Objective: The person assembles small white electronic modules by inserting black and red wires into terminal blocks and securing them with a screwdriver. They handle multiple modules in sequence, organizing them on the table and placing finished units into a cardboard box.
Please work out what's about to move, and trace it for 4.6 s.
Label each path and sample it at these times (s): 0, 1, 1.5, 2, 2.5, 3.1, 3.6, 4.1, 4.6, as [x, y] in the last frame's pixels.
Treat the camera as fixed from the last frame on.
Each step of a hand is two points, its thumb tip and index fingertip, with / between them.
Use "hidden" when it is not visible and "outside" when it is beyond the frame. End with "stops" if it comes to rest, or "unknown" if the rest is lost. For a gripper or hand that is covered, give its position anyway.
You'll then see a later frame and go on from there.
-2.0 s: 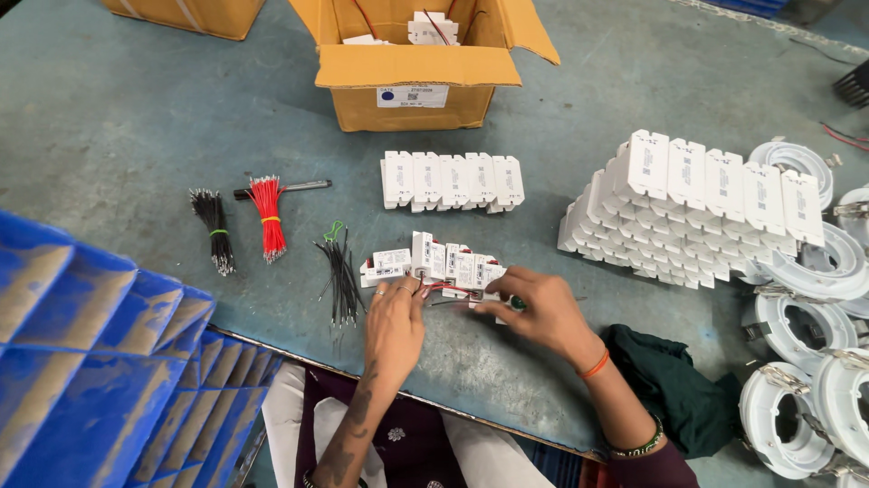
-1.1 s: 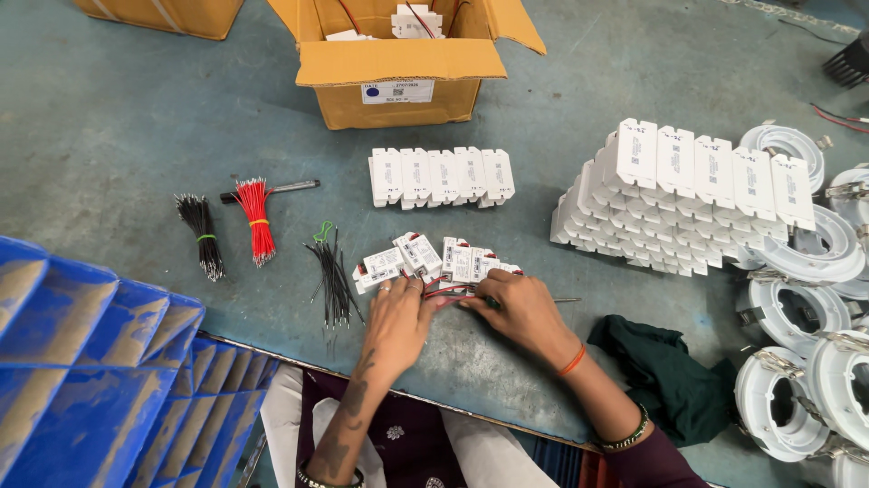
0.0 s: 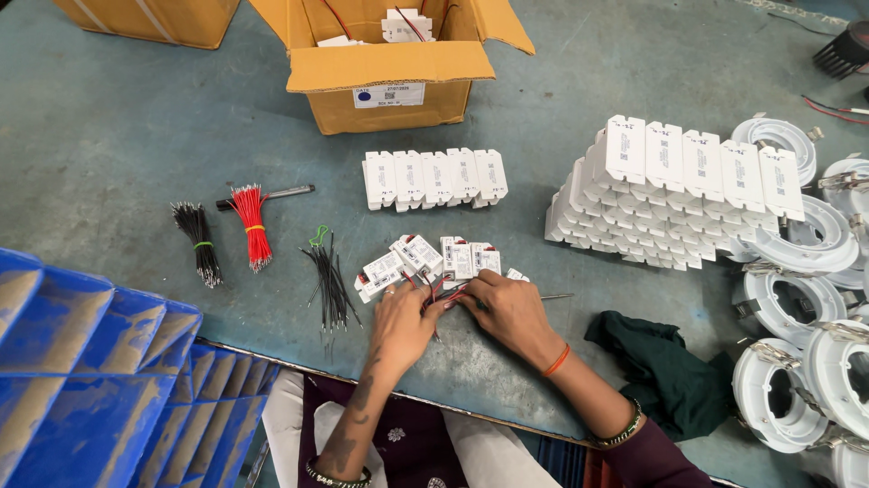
bunch of white modules with red and black wires: [437, 267] [434, 251] outside [395, 22] stops
row of five white modules: [436, 176] [436, 176] [436, 176] [436, 176] [426, 172] [429, 187] [436, 229] [449, 273] [455, 268]
green-handled screwdriver: [523, 298] [551, 280] [548, 284] [544, 281] [524, 309] [524, 309] [524, 309] [524, 309] hidden
left hand: [445, 303]/[434, 299] [412, 207]/[406, 237] outside [337, 103]/[321, 130] [393, 134]/[383, 180] [391, 174]/[379, 201] [381, 258]/[376, 229] [404, 321]/[402, 285] [413, 310]/[391, 273]
right hand: [462, 299]/[470, 294] [483, 269]/[499, 263] [471, 271]/[489, 261] [471, 258]/[481, 255] [457, 162]/[500, 123] [486, 160]/[501, 138] [512, 207]/[509, 194] [520, 239]/[520, 217] [522, 274]/[538, 226]

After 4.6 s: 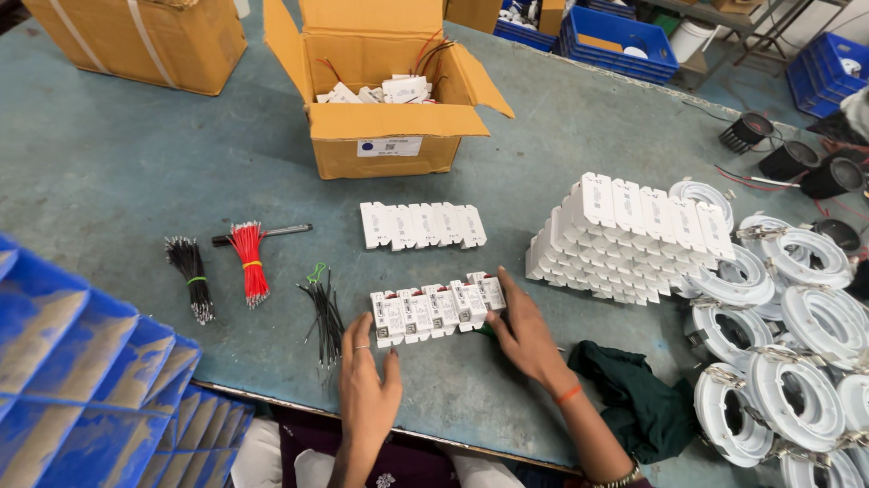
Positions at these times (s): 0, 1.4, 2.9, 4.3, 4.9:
row of five white modules: [437, 308] [432, 313] [420, 318] stops
loose pile of black wires: [326, 320] [326, 320] [305, 331] [314, 332] [314, 332]
green rubber band: [316, 274] [316, 274] [288, 279] [296, 275] [296, 275]
left hand: [388, 353]/[366, 316] [421, 328]/[394, 294] [292, 312]/[296, 313] [287, 315]/[291, 302] [309, 316]/[316, 300]
right hand: [491, 317]/[505, 271] [487, 306]/[494, 290] [480, 306]/[483, 302] stops

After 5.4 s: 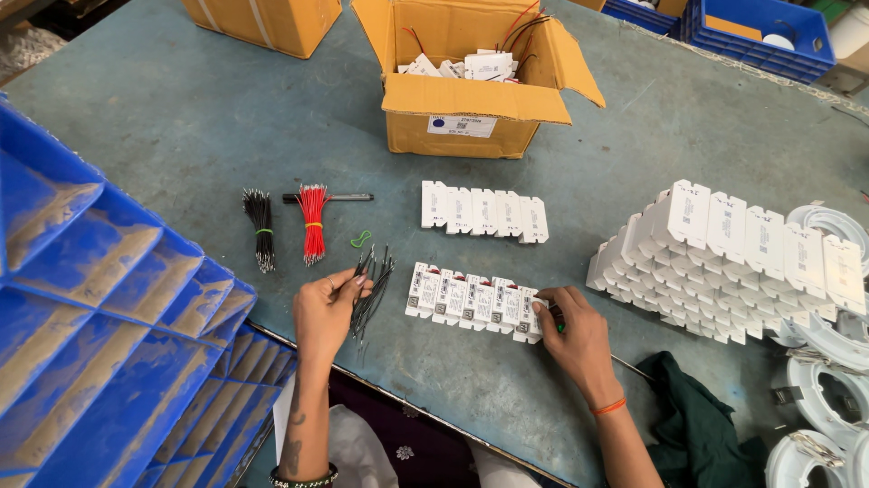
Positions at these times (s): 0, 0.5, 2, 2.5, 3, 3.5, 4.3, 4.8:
row of five white modules: [475, 302] [476, 302] [492, 310] [516, 315] stops
green-handled screwdriver: [588, 340] [588, 341] [576, 318] [573, 317] [569, 359] [538, 346] stops
small bunch of black wires: [358, 274] [346, 269] [414, 307] [439, 360] [460, 381] [468, 372] stops
left hand: [358, 277]/[360, 269] [349, 275]/[351, 270] [421, 314]/[417, 318] [452, 355]/[448, 359] [469, 375]/[469, 364] stops
right hand: [537, 305]/[541, 298] [537, 304]/[541, 297] [567, 317]/[566, 300] [581, 302]/[576, 305] [639, 331]/[598, 370] [591, 307]/[567, 354] [577, 308]/[557, 354] [590, 310]/[561, 352]

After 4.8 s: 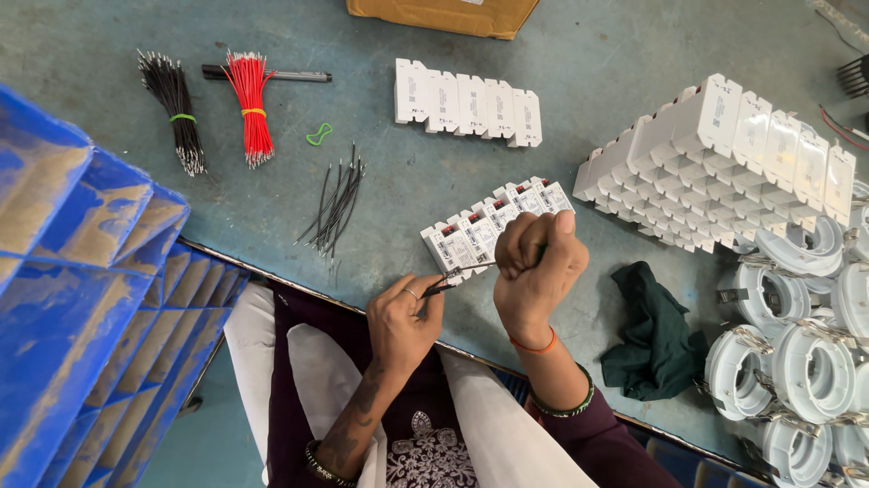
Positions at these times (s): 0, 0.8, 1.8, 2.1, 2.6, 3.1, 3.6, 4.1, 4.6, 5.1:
green-handled screwdriver: [509, 260] [509, 260] [501, 264] [504, 264] [516, 244] [524, 250] [523, 249] [516, 253] [511, 257] [494, 228]
small bunch of black wires: [434, 287] [438, 283] [436, 286] [405, 281] [424, 280] [453, 262] [458, 261] [460, 262] [462, 266] [394, 275]
left hand: [436, 288]/[435, 276] [437, 284]/[436, 272] [438, 291]/[437, 278] [399, 283]/[401, 274] [427, 279]/[425, 279] [457, 268]/[452, 269] [461, 266]/[454, 270] [462, 267]/[457, 267] [460, 274]/[456, 271] [398, 280]/[396, 272]
right hand: [571, 221]/[533, 264] [566, 219]/[530, 263] [550, 226]/[522, 271] [553, 227]/[527, 272] [573, 208]/[543, 249] [580, 212]/[554, 257] [585, 213]/[554, 256] [571, 213]/[542, 258] [559, 224]/[537, 266] [535, 180]/[516, 227]

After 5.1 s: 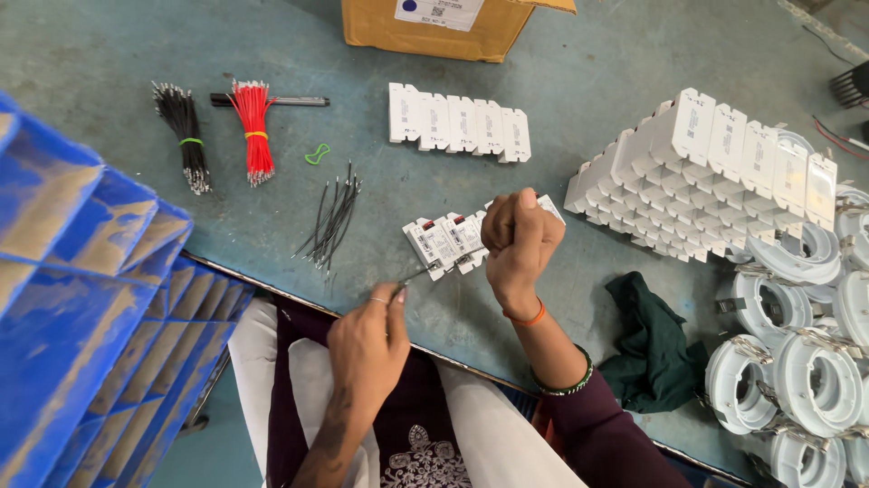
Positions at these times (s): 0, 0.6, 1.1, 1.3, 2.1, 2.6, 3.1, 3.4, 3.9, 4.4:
green-handled screwdriver: [492, 244] [543, 232] [542, 245] [540, 246] [535, 254] [538, 246] [569, 233] [564, 232] [564, 235] [551, 234]
small bunch of black wires: [396, 291] [474, 267] [474, 264] [475, 265] [484, 272] [432, 308] [478, 291] [485, 269] [485, 266] [478, 268]
left hand: [400, 297]/[398, 289] [487, 275]/[478, 275] [479, 269]/[475, 268] [479, 271]/[474, 262] [481, 276]/[480, 270] [437, 310]/[431, 292] [489, 294]/[485, 289] [492, 271]/[491, 262] [488, 266]/[486, 265] [485, 266]/[479, 259]
right hand: [529, 197]/[513, 243] [601, 181]/[573, 229] [604, 202]/[574, 249] [599, 201]/[569, 247] [591, 212]/[563, 258] [585, 205]/[563, 249] [628, 187]/[603, 236] [613, 183]/[587, 232] [606, 185]/[581, 235] [584, 183]/[566, 234]

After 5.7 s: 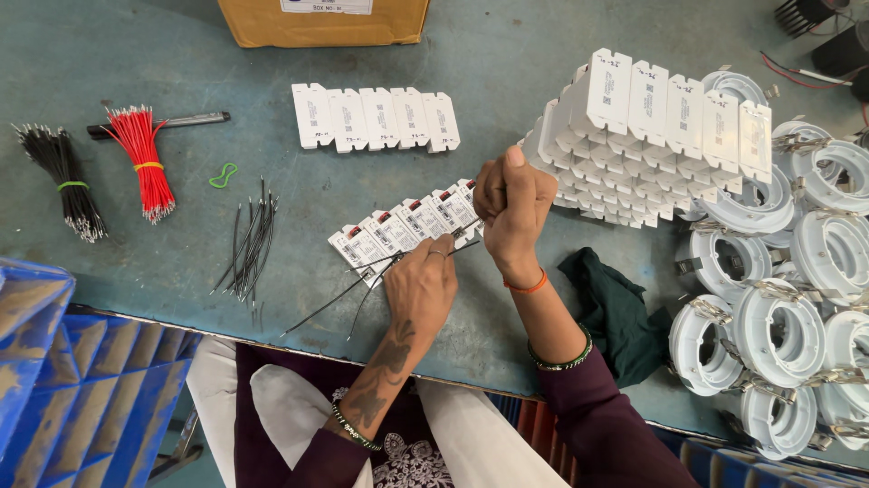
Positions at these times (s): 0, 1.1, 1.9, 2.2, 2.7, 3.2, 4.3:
green-handled screwdriver: [492, 216] [489, 213] [519, 197] [515, 199] [515, 199] [515, 211] [506, 179]
small bunch of black wires: [455, 249] [427, 285] [459, 234] [458, 234] [464, 233] [465, 244] hidden
left hand: [448, 256]/[447, 237] [427, 298]/[421, 269] [463, 246]/[461, 239] [460, 246]/[461, 229] [463, 249]/[465, 231] [467, 257]/[470, 237] [299, 295]/[242, 262]
right hand: [518, 156]/[507, 208] [504, 147]/[502, 199] [558, 133]/[543, 190] [550, 134]/[537, 190] [549, 135]/[535, 192] [554, 152]/[543, 206] [479, 166]/[490, 171]

